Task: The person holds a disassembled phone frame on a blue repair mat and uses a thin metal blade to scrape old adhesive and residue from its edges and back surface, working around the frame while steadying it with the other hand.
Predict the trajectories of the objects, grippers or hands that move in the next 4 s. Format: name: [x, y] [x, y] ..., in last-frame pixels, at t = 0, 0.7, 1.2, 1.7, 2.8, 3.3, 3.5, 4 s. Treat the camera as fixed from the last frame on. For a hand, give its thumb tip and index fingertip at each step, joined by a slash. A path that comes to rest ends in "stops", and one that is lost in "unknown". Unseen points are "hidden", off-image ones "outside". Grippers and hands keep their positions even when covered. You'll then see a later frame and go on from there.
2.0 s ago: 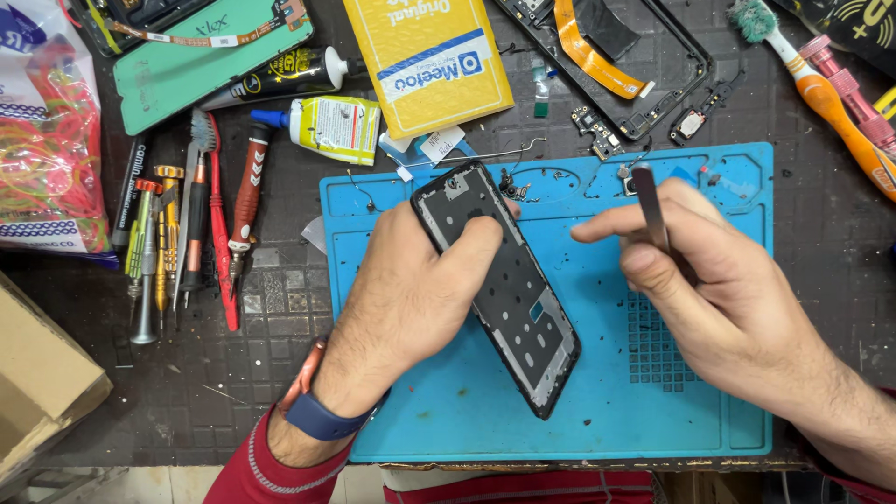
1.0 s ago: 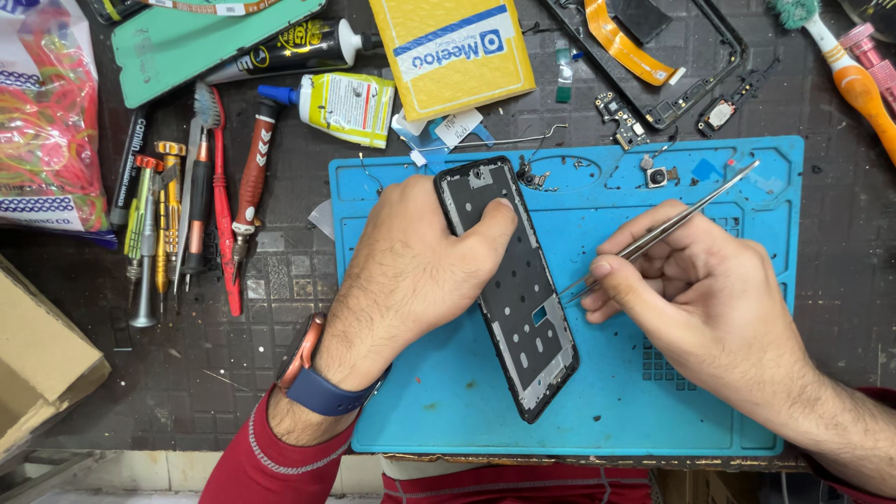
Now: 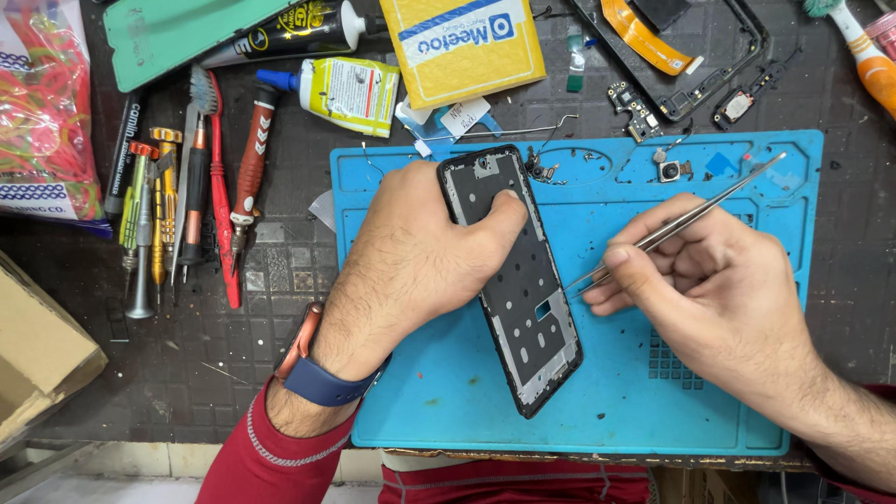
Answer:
metal tweezers: [676, 224] [668, 232] [677, 235] [683, 245] [689, 246] [703, 222] [727, 214] [789, 170]
right hand: [620, 259]/[621, 251] [618, 272]/[620, 272] [610, 270]/[619, 257] [603, 287]/[625, 269] [619, 280]/[628, 280] [672, 227]/[662, 257] [694, 219]/[670, 239] [834, 147]/[786, 133]

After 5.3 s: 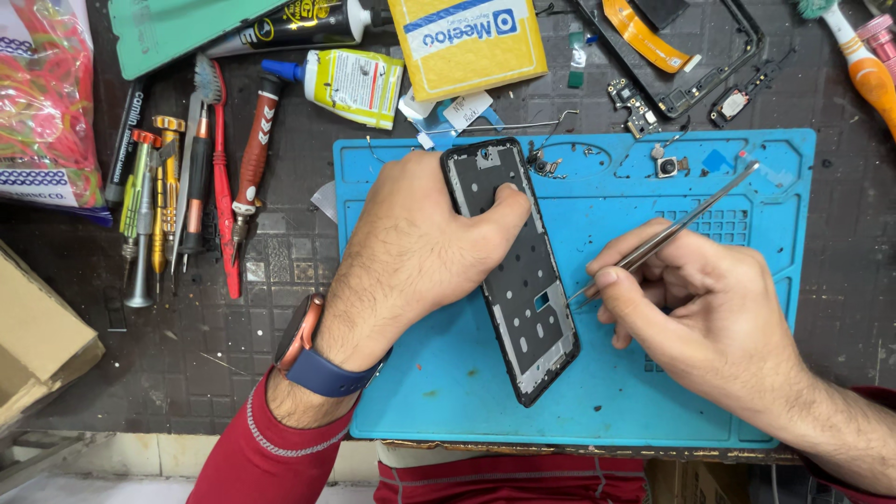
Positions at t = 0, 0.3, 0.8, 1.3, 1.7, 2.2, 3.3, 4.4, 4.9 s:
metal tweezers: [662, 235] [665, 238] [664, 240] [667, 236] [663, 241] [666, 237] [676, 254] [621, 270] [612, 290]
left hand: [514, 189]/[494, 209] [519, 186]/[495, 206] [522, 187]/[501, 204] [525, 190]/[504, 204] [527, 192]/[507, 205] [523, 191]/[499, 207] [508, 181]/[487, 221] [493, 187]/[471, 220] [495, 198]/[475, 233]
right hand: [612, 283]/[603, 274] [610, 282]/[602, 279] [606, 293]/[609, 293] [608, 282]/[608, 278] [607, 291]/[609, 291] [606, 284]/[603, 279] [647, 267]/[653, 266] [600, 282]/[609, 256] [587, 301]/[594, 280]

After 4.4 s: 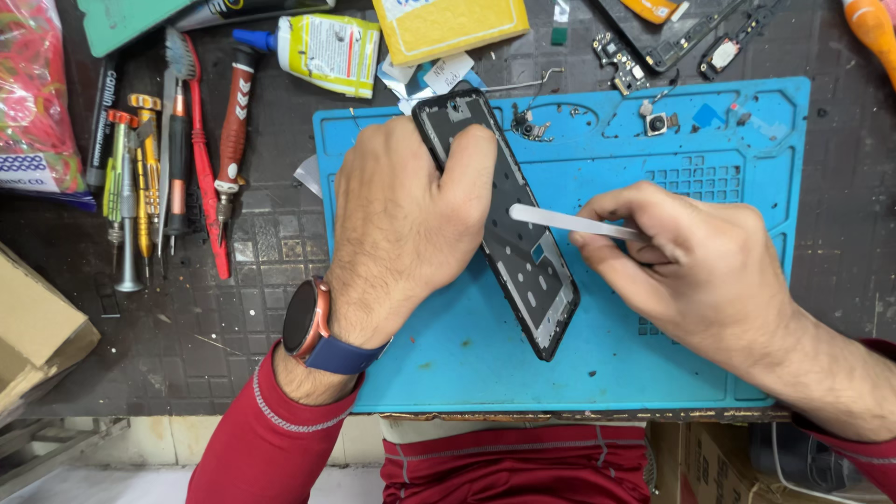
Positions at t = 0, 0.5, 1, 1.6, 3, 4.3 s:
black phone frame: [501, 227] [502, 221] [535, 230] [555, 234] [548, 239] [535, 214]
metal tweezers: [609, 230] [599, 249] [624, 257] [636, 229] [633, 231] [715, 158]
left hand: [471, 145]/[451, 182] [472, 154]/[454, 193] [607, 246]/[567, 156] [676, 371]/[565, 174] [617, 280]/[573, 173] [552, 186]/[540, 126]
right hand: [588, 242]/[597, 216] [574, 262]/[581, 240] [590, 273]/[604, 238] [608, 261]/[608, 230] [614, 272]/[631, 241] [713, 187]/[706, 221]

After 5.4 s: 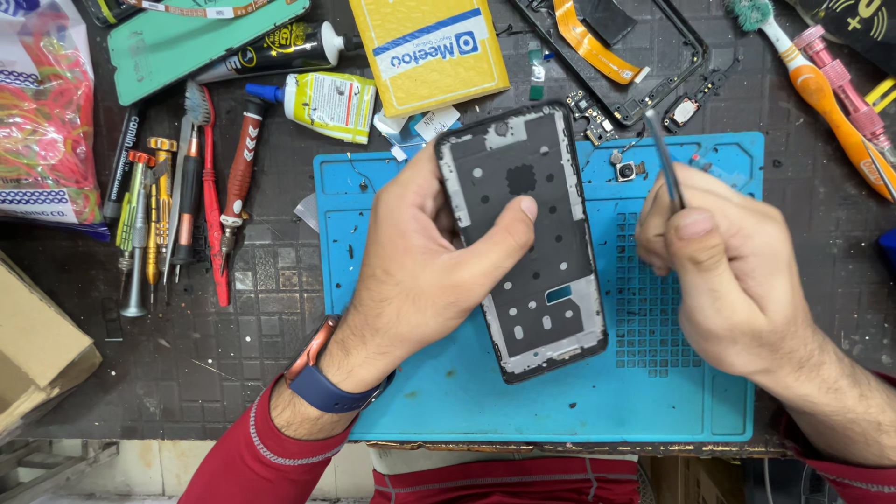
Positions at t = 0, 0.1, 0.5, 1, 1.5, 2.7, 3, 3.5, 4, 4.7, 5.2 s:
black phone frame: [522, 244] [519, 235] [506, 218] [490, 173] [478, 151] [503, 187] [507, 185] [547, 235] [550, 360] [506, 321] [510, 323]
metal tweezers: [673, 189] [659, 195] [630, 225] [687, 296] [650, 277] [659, 280] [690, 223] [774, 155] [658, 227] [694, 190] [671, 174]
left hand: [531, 210]/[520, 152] [520, 201]/[509, 142] [497, 183]/[481, 131] [474, 161]/[456, 133] [442, 152]/[441, 149] [475, 194]/[446, 164] [477, 197]/[441, 161] [547, 317]/[513, 218] [567, 326]/[604, 228] [526, 249]/[531, 199] [525, 248]/[530, 205]
right hand: [686, 213]/[669, 260] [678, 220]/[663, 265] [648, 237]/[652, 275] [622, 250]/[628, 223] [603, 240]/[620, 226] [620, 251]/[632, 235] [630, 249]/[637, 243] [701, 196]/[663, 196] [607, 259]/[600, 253] [614, 220]/[619, 201] [630, 192]/[631, 170]

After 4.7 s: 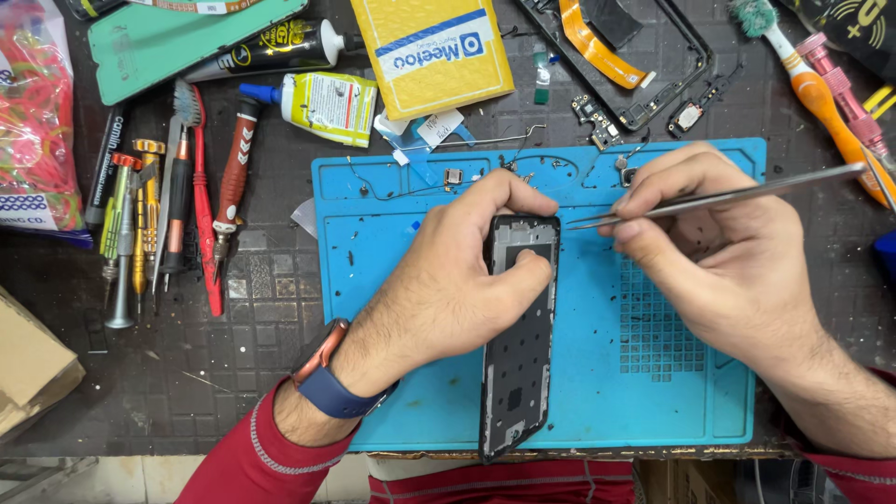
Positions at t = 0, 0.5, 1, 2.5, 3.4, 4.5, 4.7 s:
metal tweezers: [711, 200] [684, 183] [682, 184] [659, 153] [653, 169] [664, 172] [654, 175]
right hand: [627, 230]/[633, 211] [642, 201]/[643, 178] [633, 205]/[642, 190] [605, 196]/[600, 188] [599, 211]/[596, 205] [600, 214]/[600, 205] [597, 219]/[597, 214]

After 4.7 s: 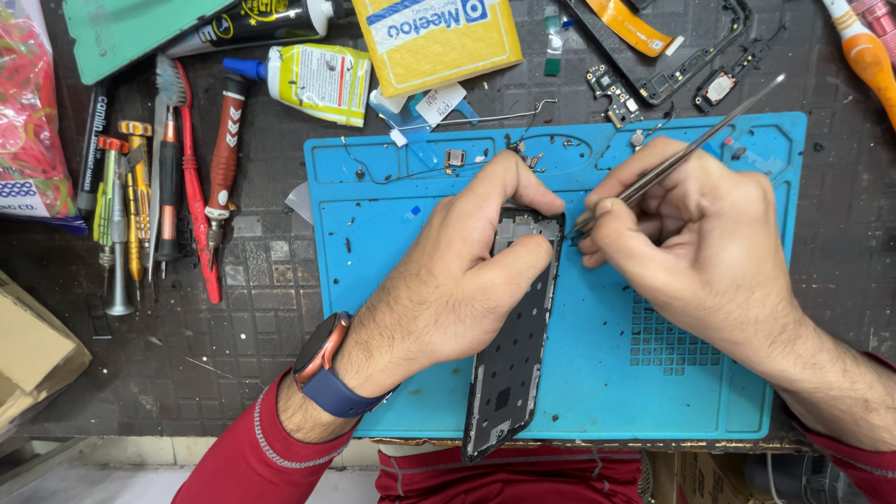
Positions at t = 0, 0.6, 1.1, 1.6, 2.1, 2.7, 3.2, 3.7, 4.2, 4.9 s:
black phone frame: [514, 332] [508, 333] [508, 334] [509, 335] [499, 358] [513, 355] [519, 331] [520, 320] [513, 316] [512, 319]
metal tweezers: [675, 158] [698, 159] [682, 160] [673, 238] [610, 304] [611, 281] [732, 166] [726, 145] [704, 165] [701, 167]
left hand: [533, 243]/[543, 210] [539, 244]/[542, 207] [540, 243]/[543, 207] [521, 239]/[543, 210] [529, 247]/[560, 226] [541, 252]/[564, 228] [522, 230]/[537, 194] [527, 215]/[533, 188] [525, 219]/[525, 190] [526, 222]/[526, 191]
right hand: [608, 208]/[608, 201] [621, 195]/[626, 182] [608, 208]/[608, 202] [660, 219]/[620, 188] [617, 272]/[587, 258] [612, 279]/[595, 260] [697, 209]/[689, 205] [652, 188]/[660, 159] [628, 197]/[635, 173] [623, 203]/[633, 179]

